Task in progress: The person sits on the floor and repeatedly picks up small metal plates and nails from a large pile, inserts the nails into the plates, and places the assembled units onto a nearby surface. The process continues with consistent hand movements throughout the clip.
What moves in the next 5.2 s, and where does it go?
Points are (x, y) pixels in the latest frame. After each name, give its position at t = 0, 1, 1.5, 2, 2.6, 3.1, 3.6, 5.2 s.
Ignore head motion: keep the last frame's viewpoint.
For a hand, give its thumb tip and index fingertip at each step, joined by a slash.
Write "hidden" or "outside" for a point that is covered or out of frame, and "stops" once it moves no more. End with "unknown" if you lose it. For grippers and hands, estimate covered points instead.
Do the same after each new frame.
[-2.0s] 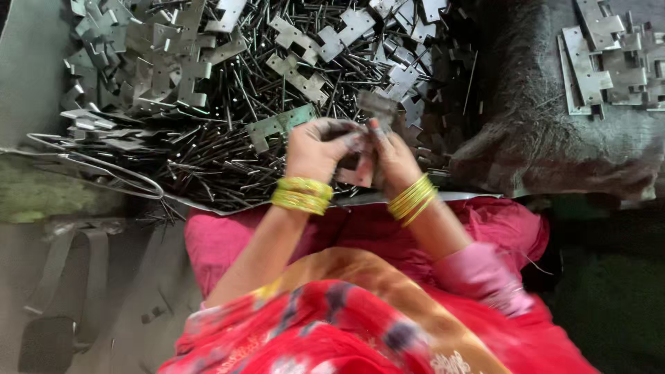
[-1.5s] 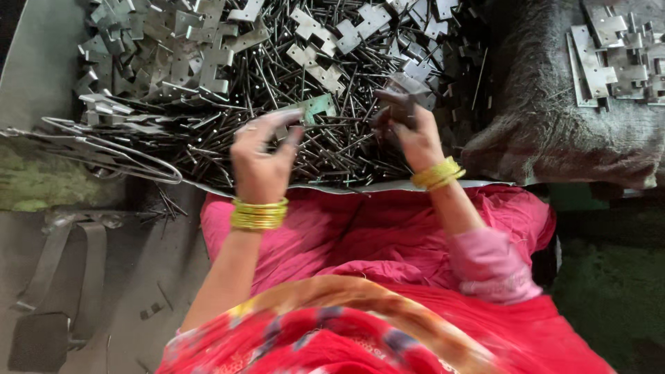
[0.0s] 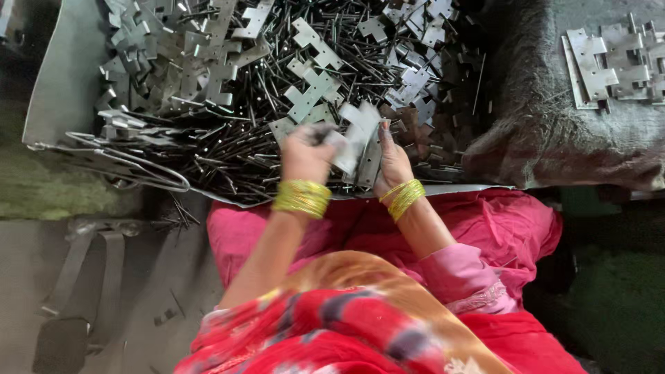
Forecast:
notched steel hinge plate: (369, 161) (480, 118) (574, 102) (579, 65) (586, 4) (586, 4) (586, 4) hidden
notched steel hinge plate: (355, 135) (480, 110) (581, 94) (583, 56) outside outside outside hidden
notched steel hinge plate: (311, 98) (311, 98) (311, 98) (311, 98) (311, 98) (280, 79) (356, 136) (551, 20)
notched steel hinge plate: hidden hidden (271, 74) (321, 131) (338, 105) (321, 85) (371, 146) (551, 20)
left hand: (344, 140)/(336, 129) (263, 63)/(242, 45) (262, 70)/(258, 53) (295, 119)/(293, 103) (250, 124)/(254, 119) (267, 89)/(261, 88) (337, 138)/(332, 129) (276, 101)/(276, 98)
right hand: (377, 129)/(362, 133) (489, 128)/(496, 118) (579, 99)/(602, 90) (470, 54)/(483, 1) (350, 98)/(347, 98) (344, 97)/(337, 92) (379, 113)/(358, 115) (521, 25)/(530, 22)

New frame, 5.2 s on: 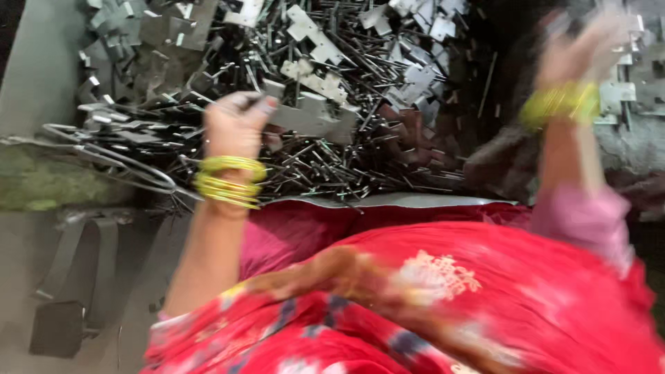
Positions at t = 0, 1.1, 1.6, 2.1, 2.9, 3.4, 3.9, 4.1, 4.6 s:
notched steel hinge plate: (307, 122) (307, 122) (307, 122) (307, 122) (307, 122) (321, 118) (350, 94) (402, 134) hidden
notched steel hinge plate: (315, 80) (315, 80) (331, 76) (304, 111) (380, 142) (439, 136) (557, 60) (629, 13) (629, 13)
notched steel hinge plate: (311, 117) (347, 120) (552, 113) (399, 158) (377, 157) (445, 143) (563, 62) (629, 17) (629, 17)
left hand: (272, 101)/(273, 98) (261, 128)/(258, 123) (370, 75)/(367, 71) (283, 112)/(279, 94) (359, 168)/(365, 161) (299, 129)/(293, 118) (332, 123)/(332, 112) (393, 159)/(391, 148) (294, 119)/(292, 110)
right hand: (534, 30)/(543, 27) (358, 117)/(360, 121) (524, 104)/(518, 106) (383, 144)/(375, 141) (376, 137)/(370, 123) (456, 147)/(457, 140) (593, 11)/(608, 16) (398, 126)/(377, 133) (351, 90)/(358, 86)

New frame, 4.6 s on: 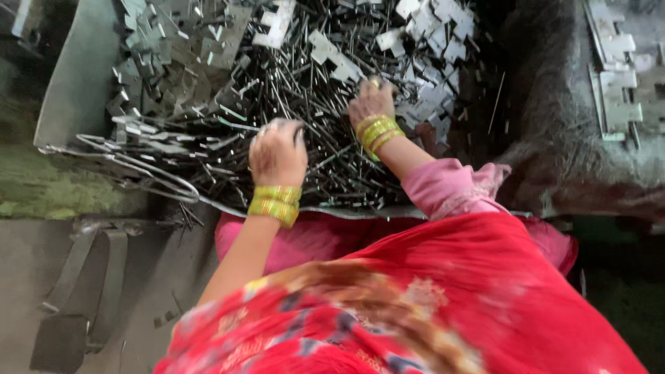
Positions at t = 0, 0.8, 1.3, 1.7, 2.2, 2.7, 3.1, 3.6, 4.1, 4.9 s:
notched steel hinge plate: (335, 56) (410, 138) (363, 171) (366, 173) (397, 181) (293, 210) (445, 152) hidden hidden hidden
notched steel hinge plate: hidden (268, 140) (226, 159) (244, 146) (388, 178) (298, 197) (437, 143) hidden hidden hidden
notched steel hinge plate: hidden hidden hidden hidden hidden hidden hidden (220, 84) (214, 67) (352, 137)
notched steel hinge plate: hidden hidden hidden hidden hidden hidden hidden hidden (220, 77) (242, 150)
left hand: (301, 134)/(300, 126) (279, 160)/(257, 156) (357, 163)/(349, 167) (250, 150)/(256, 143) (389, 153)/(379, 126) (286, 208)/(286, 191) (230, 117)/(225, 120) (216, 91)/(213, 91) (164, 57)/(163, 65) (265, 168)/(272, 161)
right hand: (356, 107)/(362, 104) (394, 135)/(386, 121) (378, 135)/(364, 144) (378, 143)/(371, 144) (418, 139)/(393, 138) (323, 202)/(317, 174) (447, 170)/(453, 159) (580, 58)/(614, 46) (503, 73)/(513, 64) (349, 137)/(351, 140)

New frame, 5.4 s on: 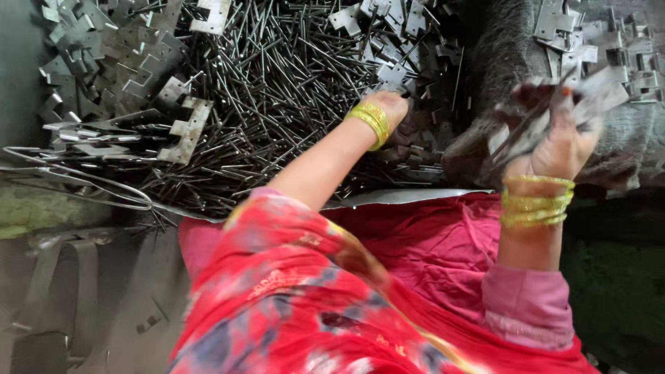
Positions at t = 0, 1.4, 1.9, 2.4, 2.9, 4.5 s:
notched steel hinge plate: (559, 114) (305, 153) (305, 176) (433, 69) hidden hidden
notched steel hinge plate: (187, 131) (187, 131) (187, 131) (202, 117) (216, 102) hidden
left hand: (393, 114)/(395, 113) (294, 172)/(279, 158) (289, 170)/(289, 153) (169, 163)/(168, 160) (200, 127)/(193, 121) (242, 121)/(240, 115)
right hand: (552, 96)/(562, 90) (308, 135)/(303, 134) (314, 180)/(306, 175) (432, 88)/(449, 77) (451, 20)/outside (335, 130)/(338, 131)

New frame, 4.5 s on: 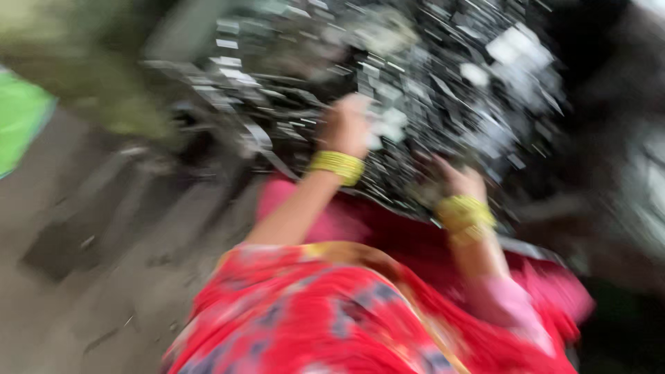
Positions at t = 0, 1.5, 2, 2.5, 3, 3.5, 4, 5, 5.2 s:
notched steel hinge plate: (387, 127) (387, 127) (387, 127) (387, 127) (387, 127) (387, 127) (385, 120) (414, 147) (396, 163)
notched steel hinge plate: hidden hidden (488, 160) (477, 136) (468, 123) (507, 110) (507, 77) (457, 134) (411, 162)
notched steel hinge plate: hidden hidden hidden (375, 28) (397, 62) (493, 109) hidden hidden hidden
left hand: (369, 114)/(368, 108) (570, 334)/(564, 323) (482, 321)/(496, 299) (363, 55)/(365, 9) (390, 85)/(390, 76) (368, 126)/(362, 115) (364, 142)/(347, 122) (398, 167)/(396, 158) (379, 157)/(384, 148)
right hand: (438, 158)/(436, 160) (632, 140)/outside (478, 144)/(486, 145) (454, 160)/(457, 148) (436, 142)/(419, 138) (480, 105)/(479, 93) (466, 86)/(468, 82) (430, 136)/(436, 128) (393, 180)/(393, 171)

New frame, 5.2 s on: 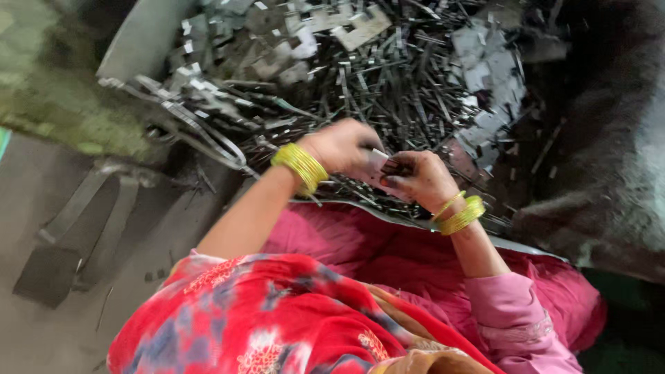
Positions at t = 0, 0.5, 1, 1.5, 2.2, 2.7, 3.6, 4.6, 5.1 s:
notched steel hinge plate: (379, 169) outside outside outside hidden hidden hidden hidden hidden
notched steel hinge plate: (387, 173) outside outside outside hidden hidden hidden hidden hidden
notched steel hinge plate: hidden (312, 56) (433, 129) (453, 94) hidden hidden hidden hidden hidden
notched steel hinge plate: hidden hidden hidden hidden (487, 143) (524, 195) (375, 153) (367, 185) (535, 165)
notched steel hinge plate: hidden hidden hidden hidden hidden (497, 126) (369, 151) (363, 184) (536, 161)
left hand: (371, 158)/(376, 148) (307, 59)/(310, 53) (446, 116)/(441, 113) (400, 122)/(397, 122) (470, 94)/(469, 88) (497, 121)/(496, 114) (365, 185)/(346, 156) (348, 196)/(357, 181) (302, 63)/(300, 63)
right hand: (387, 181)/(387, 171) outside (432, 146)/(438, 127) (453, 113)/(448, 111) (462, 152)/(465, 153) (529, 178)/(522, 173) (382, 148)/(366, 150) (369, 179)/(376, 166) (545, 185)/(546, 182)

